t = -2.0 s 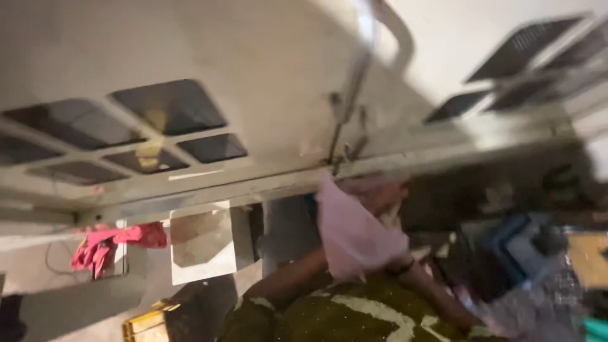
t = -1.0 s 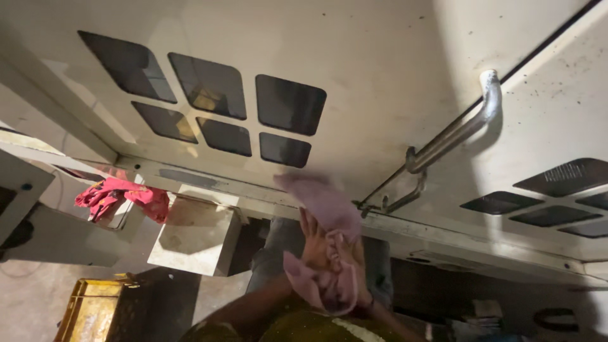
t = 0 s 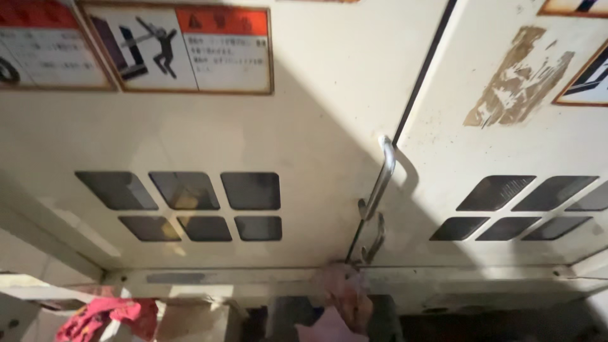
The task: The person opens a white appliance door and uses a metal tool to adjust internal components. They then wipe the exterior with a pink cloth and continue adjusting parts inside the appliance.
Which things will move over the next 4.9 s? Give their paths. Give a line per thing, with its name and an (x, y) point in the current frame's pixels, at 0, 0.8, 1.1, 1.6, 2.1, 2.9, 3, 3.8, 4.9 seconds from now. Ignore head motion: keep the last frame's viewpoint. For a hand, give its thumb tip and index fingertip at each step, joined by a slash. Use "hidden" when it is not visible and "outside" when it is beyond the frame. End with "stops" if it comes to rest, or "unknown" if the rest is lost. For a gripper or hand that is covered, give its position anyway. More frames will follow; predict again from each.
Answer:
pink cloth: (334, 309) (318, 290) (318, 285) (338, 285) (342, 290) (365, 297) (364, 298) outside outside
left hand: (339, 294)/(347, 275) (336, 291)/(343, 277) (344, 290)/(351, 278) (355, 287)/(361, 275) (345, 286)/(352, 275) (363, 282)/(365, 273) (365, 279)/(368, 273) outside outside
right hand: (355, 273)/(345, 268) (342, 303)/(333, 285) (348, 296)/(341, 282) (355, 295)/(340, 263) (330, 315)/(338, 285) (356, 317)/(372, 293) (354, 318)/(364, 298) outside outside

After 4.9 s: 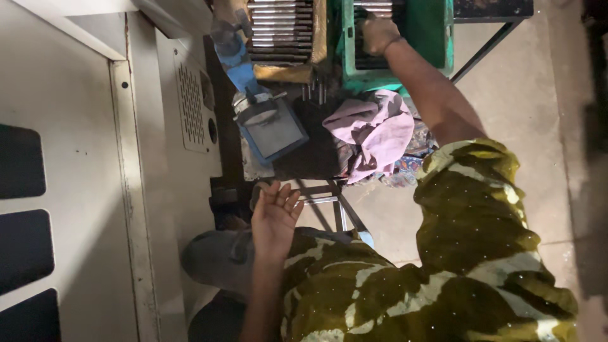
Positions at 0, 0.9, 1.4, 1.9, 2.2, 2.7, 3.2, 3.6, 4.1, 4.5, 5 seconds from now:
bunch of metal rods: hidden hidden (373, 15) (296, 151) (222, 280) outside outside outside outside outside outside
left hand: (262, 193)/(278, 186) (264, 191)/(282, 184) (243, 203)/(260, 193) (217, 247)/(257, 228) (219, 283)/(236, 242) outside (233, 336)/(232, 322) outside outside outside outside
right hand: (369, 42)/(368, 34) (365, 37)/(364, 34) (367, 14)/(374, 5) (290, 157)/(277, 146) (223, 319)/(214, 315) outside outside outside outside outside outside

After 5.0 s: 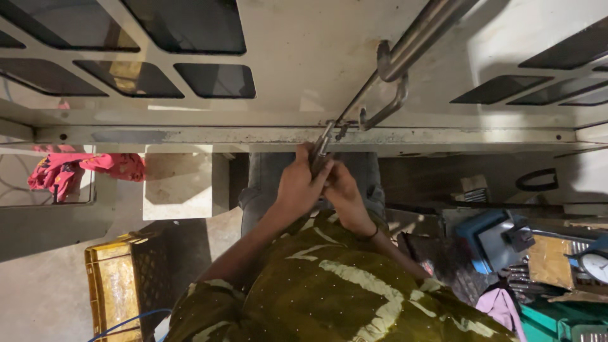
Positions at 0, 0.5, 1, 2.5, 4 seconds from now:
bunch of metal rods: (321, 154) (320, 154) (325, 164) (331, 160) (312, 176)
left hand: (330, 162)/(312, 145) (329, 163)/(310, 150) (313, 155)/(311, 153) (329, 165)/(328, 148) (290, 156)/(307, 160)
right hand: (323, 181)/(320, 164) (322, 180)/(317, 166) (337, 171)/(327, 166) (339, 174)/(342, 153) (322, 191)/(319, 172)

